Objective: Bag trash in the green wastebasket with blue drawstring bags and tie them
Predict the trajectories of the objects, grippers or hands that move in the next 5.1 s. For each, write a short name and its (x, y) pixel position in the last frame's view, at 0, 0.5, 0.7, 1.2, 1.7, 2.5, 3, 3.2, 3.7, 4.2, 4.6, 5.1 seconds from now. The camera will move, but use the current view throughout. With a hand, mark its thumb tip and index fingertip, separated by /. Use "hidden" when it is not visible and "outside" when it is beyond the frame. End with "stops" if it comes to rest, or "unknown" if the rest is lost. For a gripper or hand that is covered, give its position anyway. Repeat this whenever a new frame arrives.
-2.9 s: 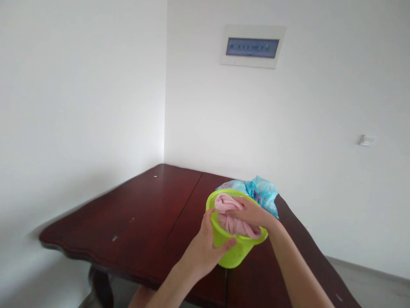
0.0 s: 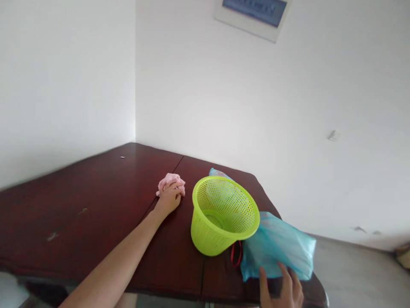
blue drawstring bag: (278, 246) (277, 229) (273, 226) (286, 258) (265, 264) (257, 284) (258, 299) (261, 298) (253, 291) (261, 294) (256, 292) (254, 296)
left hand: (179, 194)/(184, 197) (179, 193)/(183, 197) (177, 192)/(181, 194) (182, 187)/(185, 187) (232, 285)/(230, 259) (220, 271)/(211, 257) (223, 283)/(207, 249) (221, 278)/(208, 251) (199, 258)/(193, 264) (210, 275)/(206, 268) (208, 266)/(221, 265) (217, 269)/(219, 265)
right hand: (261, 268)/(272, 261) (263, 250)/(266, 246) (266, 249)/(265, 249) (299, 286)/(292, 281) (264, 294)/(263, 298) (252, 290)/(246, 284) (231, 281)/(229, 273) (232, 274)/(230, 282) (244, 263)/(239, 266) (218, 276)/(220, 280) (222, 283)/(230, 272) (222, 275)/(227, 271)

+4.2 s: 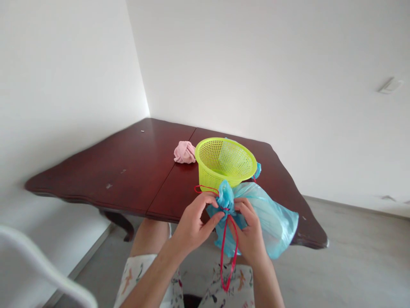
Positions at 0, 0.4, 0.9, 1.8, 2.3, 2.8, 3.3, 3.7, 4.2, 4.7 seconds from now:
blue drawstring bag: (258, 219) (255, 217) (252, 219) (241, 218) (248, 225) (244, 223) (243, 230) (242, 233) (241, 232) (249, 249)
white cloth with orange print: hidden hidden hidden hidden hidden (233, 217) (239, 215) (237, 216) (238, 219) (243, 236)
left hand: (220, 211)/(216, 207) (219, 206)/(229, 206) (226, 209)/(227, 206) (197, 196)/(198, 206) (208, 198)/(201, 201) (216, 205)/(199, 210) (211, 208)/(205, 212) (201, 197)/(212, 194) (189, 196)/(198, 198) (231, 226)/(237, 219)
right hand: (227, 213)/(228, 215) (230, 218)/(237, 212) (230, 212)/(234, 211) (275, 213)/(276, 212) (303, 216)/(298, 223) (247, 252)/(240, 237) (272, 216)/(264, 213) (264, 220)/(269, 204) (266, 215)/(266, 216) (292, 224)/(295, 221)

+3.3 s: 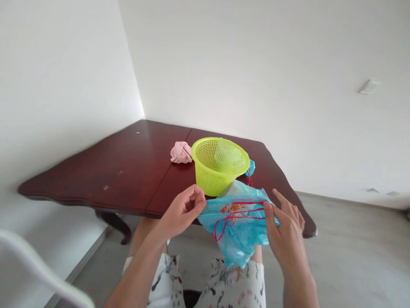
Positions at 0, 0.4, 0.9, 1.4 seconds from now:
blue drawstring bag: (237, 221) (237, 223) (235, 223) (242, 236)
white cloth with orange print: (233, 208) (231, 208) (233, 212) (237, 225)
left hand: (207, 202)/(202, 206) (198, 193)/(208, 190) (187, 193)/(195, 195) (226, 217)/(232, 212)
right hand: (263, 207)/(257, 205) (256, 210)/(260, 196) (258, 206)/(258, 207) (278, 209)/(281, 208)

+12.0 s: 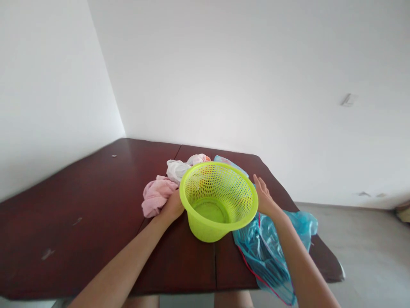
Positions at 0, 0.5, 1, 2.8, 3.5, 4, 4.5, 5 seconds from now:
blue drawstring bag: (232, 169) (237, 159) (236, 159) (227, 155) (224, 155) (225, 154) stops
right hand: (245, 195)/(250, 180) (253, 153)/(251, 157) (246, 145)/(240, 148) (251, 151)/(252, 152) (236, 151)/(239, 144) (244, 152)/(245, 149) (248, 145)/(248, 150) (259, 159)/(263, 159)

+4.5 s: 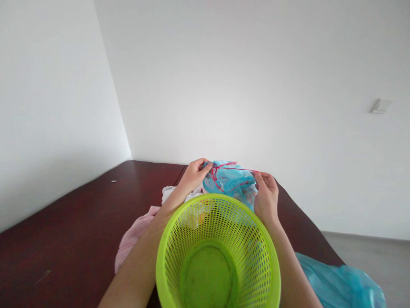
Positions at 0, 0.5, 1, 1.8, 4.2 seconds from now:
blue drawstring bag: (231, 181) (233, 182) (229, 184) (228, 185) (213, 180)
left hand: (216, 164)/(213, 168) (198, 153)/(195, 158) (224, 170)/(218, 170) (218, 166)/(213, 167) (185, 138)/(189, 162)
right hand: (256, 171)/(257, 176) (272, 186)/(277, 186) (235, 177)/(233, 179) (246, 178)/(247, 177) (235, 180)/(229, 191)

